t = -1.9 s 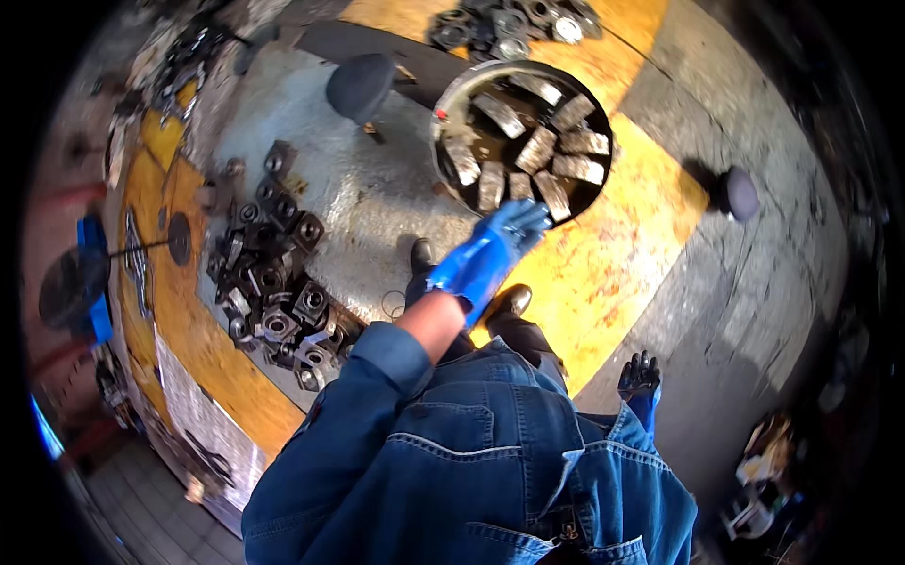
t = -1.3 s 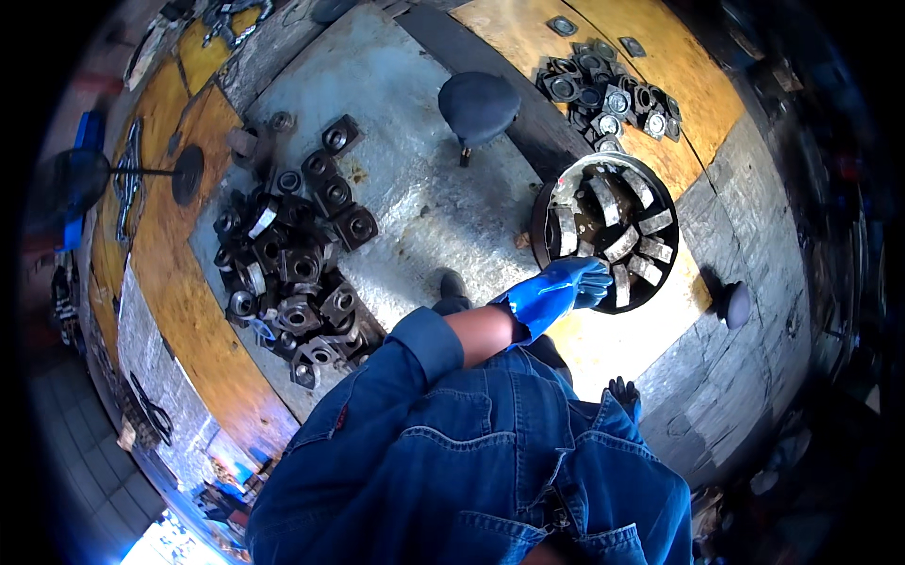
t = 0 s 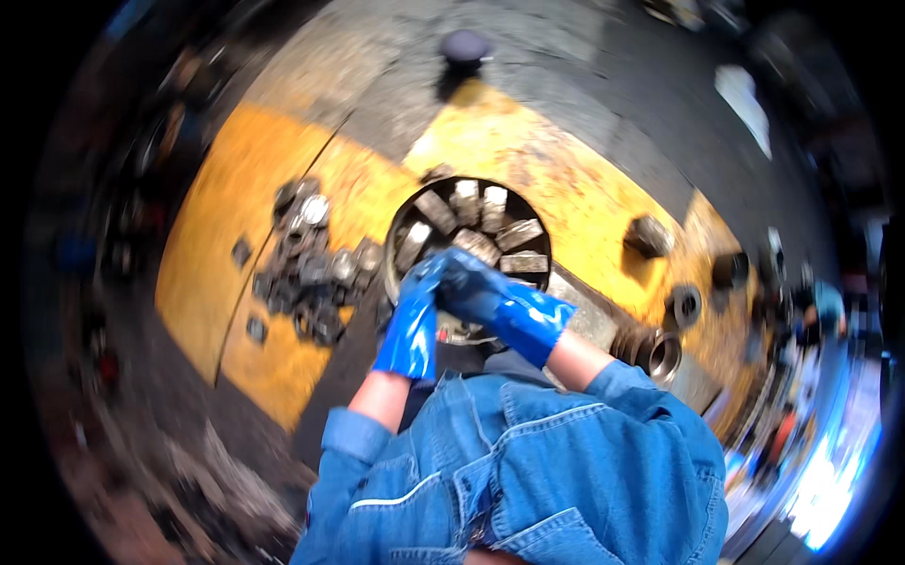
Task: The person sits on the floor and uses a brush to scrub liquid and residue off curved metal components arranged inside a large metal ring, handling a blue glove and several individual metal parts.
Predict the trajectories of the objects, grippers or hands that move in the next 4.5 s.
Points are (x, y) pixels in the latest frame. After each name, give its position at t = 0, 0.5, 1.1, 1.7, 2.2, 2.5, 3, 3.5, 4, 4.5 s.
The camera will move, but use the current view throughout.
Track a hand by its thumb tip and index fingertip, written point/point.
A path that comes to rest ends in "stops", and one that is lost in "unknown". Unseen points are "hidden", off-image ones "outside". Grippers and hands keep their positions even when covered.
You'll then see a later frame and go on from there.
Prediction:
blue rubber glove: (506, 307) (429, 355) (341, 283) (376, 300) (348, 281) (343, 271) (384, 287) (421, 323) (427, 327) (421, 312)
left hand: (441, 265)/(451, 263) (421, 277)/(428, 278) (325, 232)/(333, 232) (397, 241)/(403, 274) (385, 246)/(391, 252) (382, 238)/(386, 240) (380, 243)/(391, 245) (399, 273)/(411, 271) (398, 277)/(411, 273) (395, 260)/(401, 257)
right hand: (444, 267)/(429, 261) (416, 303)/(415, 287) (420, 448)/(425, 447) (359, 422)/(361, 400) (339, 427)/(335, 442) (361, 395)/(353, 408) (382, 364)/(378, 370) (438, 372)/(445, 360) (453, 364)/(460, 354) (451, 338)/(455, 335)

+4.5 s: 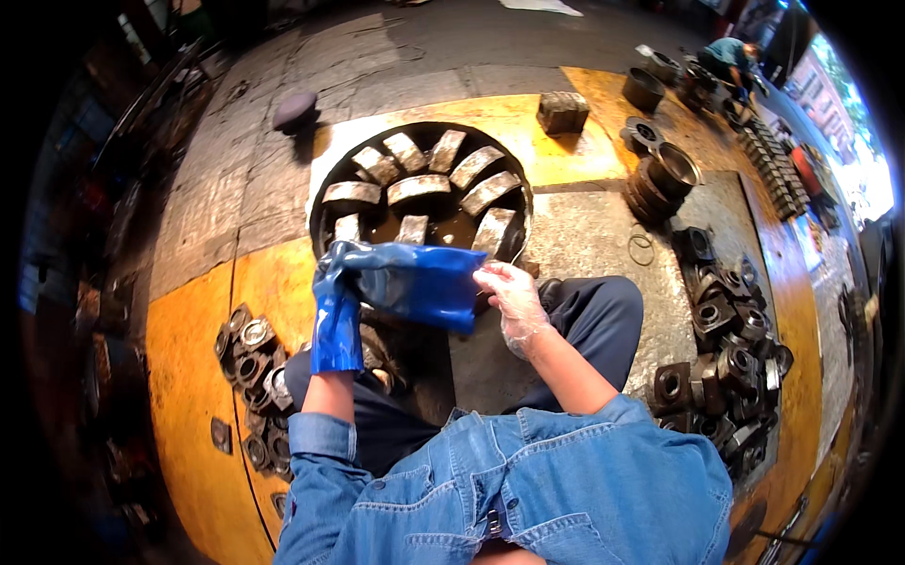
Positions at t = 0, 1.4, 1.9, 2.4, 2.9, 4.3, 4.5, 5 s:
red-handled brush: (470, 298) (470, 298) (470, 298) (479, 301) (462, 255) (476, 205) (461, 201) (434, 217)
blue rubber glove: (417, 282) (450, 275) hidden hidden hidden hidden hidden hidden
left hand: (345, 252)/(350, 245) (382, 236)/(392, 228) (396, 213)/(418, 212) (354, 205)/(369, 206) (342, 208)/(361, 207) (348, 207)/(369, 209) (340, 210)/(363, 210) (355, 214)/(372, 215)
right hand: (476, 273)/(477, 271) (394, 238)/(377, 238) (390, 250)/(382, 235) (463, 296)/(471, 290) (458, 270)/(465, 267) (465, 237)/(475, 224) (451, 206)/(462, 208) (428, 223)/(428, 221)

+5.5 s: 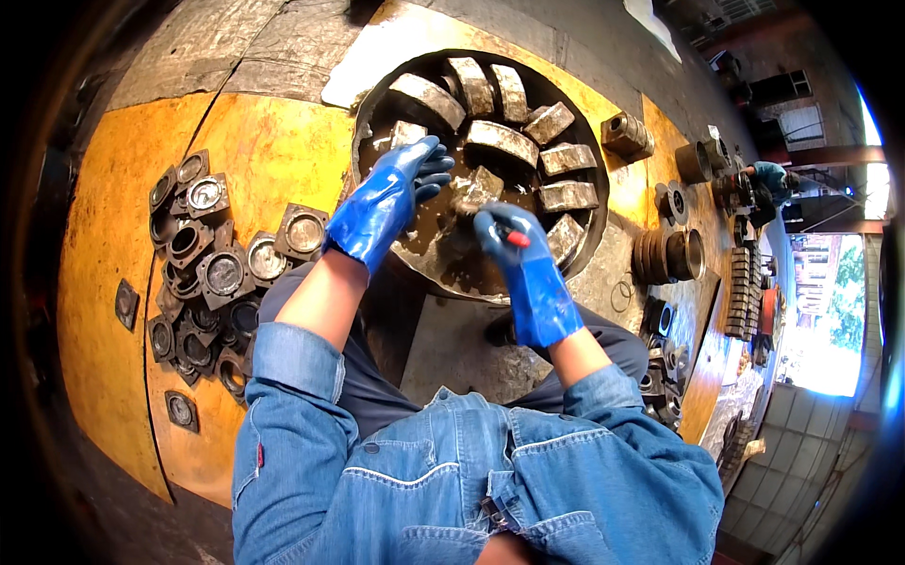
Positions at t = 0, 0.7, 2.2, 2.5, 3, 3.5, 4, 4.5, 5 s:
red-handled brush: (502, 229) (527, 223) (484, 260) (533, 235) (536, 170) (497, 267) (489, 241) (587, 228) (568, 253)
left hand: (433, 139)/(443, 152) (418, 137)/(432, 148) (420, 138)/(438, 150) (424, 138)/(436, 148) (454, 196)/(448, 196) (437, 214)/(427, 217) (438, 213)/(426, 203) (433, 219)/(419, 215) (438, 218)/(424, 214)
right hand: (482, 220)/(481, 216) (505, 230)/(509, 239) (473, 270)/(481, 272) (507, 231)/(507, 219) (521, 165)/(524, 170) (488, 266)/(489, 256) (485, 251)/(486, 246) (571, 224)/(571, 223) (560, 239)/(560, 243)

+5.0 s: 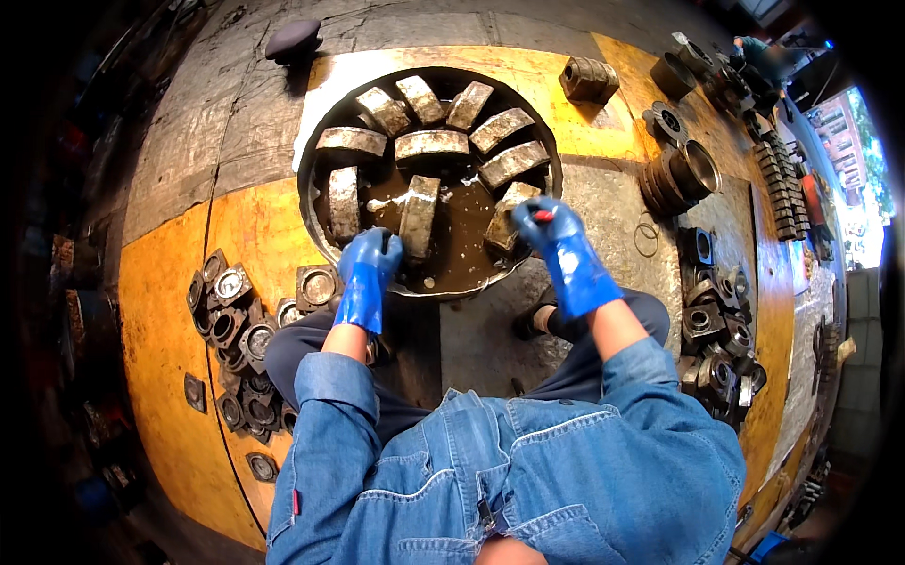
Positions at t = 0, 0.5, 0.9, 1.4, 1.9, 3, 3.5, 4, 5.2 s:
red-handled brush: (532, 219) (438, 251) (496, 247) (546, 172) (459, 259) (525, 155) (496, 181) (487, 195) (539, 112)
right hand: (521, 208)/(522, 213) (453, 270)/(455, 260) (492, 243)/(492, 238) (527, 170)/(532, 178) (463, 264)/(472, 263) (523, 151)/(525, 155) (510, 164)/(507, 165) (485, 185)/(484, 182) (533, 110)/(528, 120)

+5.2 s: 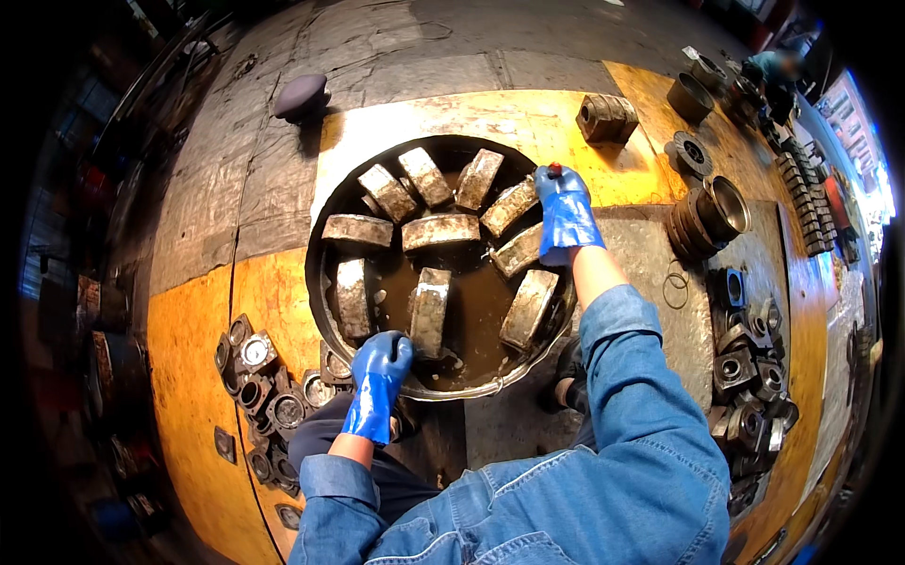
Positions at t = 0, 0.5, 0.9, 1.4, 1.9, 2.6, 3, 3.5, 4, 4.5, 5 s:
red-handled brush: (552, 174) (505, 246) (540, 195) (471, 293) (494, 248) (502, 239) (466, 286) (474, 230) (451, 216) (486, 283) (469, 236)
right hand: (545, 173)/(541, 184) (498, 228)/(494, 227) (535, 179)/(531, 186) (474, 274)/(478, 273) (483, 242)/(483, 236) (503, 223)/(504, 223) (470, 290)/(474, 284) (459, 227)/(459, 217) (444, 226)/(444, 219) (483, 278)/(482, 273) (453, 236)/(449, 230)

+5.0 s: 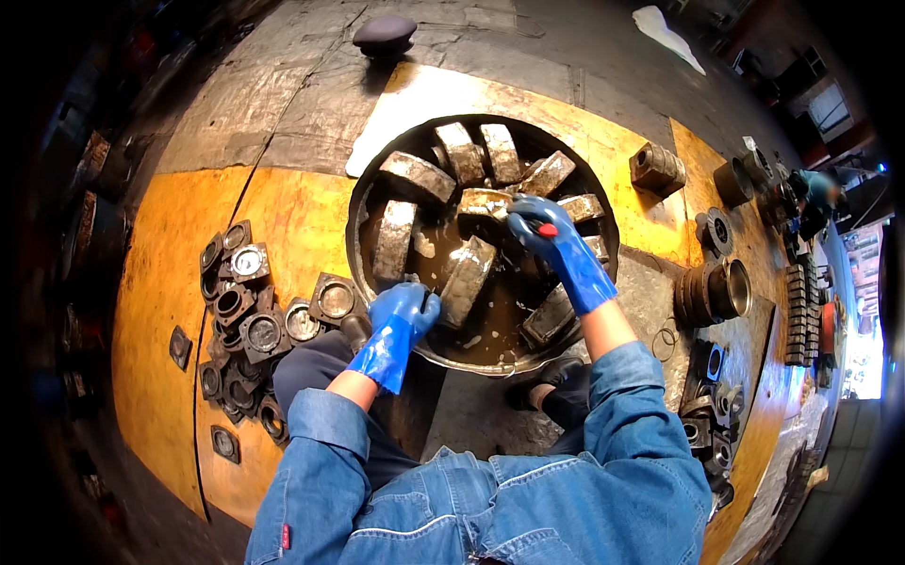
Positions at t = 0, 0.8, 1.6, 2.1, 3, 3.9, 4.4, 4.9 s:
red-handled brush: (526, 222) (550, 234) (556, 202) (585, 162) (498, 255) (533, 186) (503, 274) (540, 210)
left hand: (436, 295)/(421, 300) (434, 293)/(419, 298) (436, 297)/(426, 298) (434, 300)/(426, 299) (431, 298)/(421, 299) (426, 304)/(417, 296) (430, 287)/(422, 289) (429, 227)/(418, 210)
right hand: (512, 216)/(510, 209) (533, 237)/(531, 226) (550, 199)/(551, 193) (575, 151)/(573, 150) (506, 272)/(505, 270) (540, 174)/(540, 171) (501, 276)/(506, 274) (524, 215)/(523, 212)

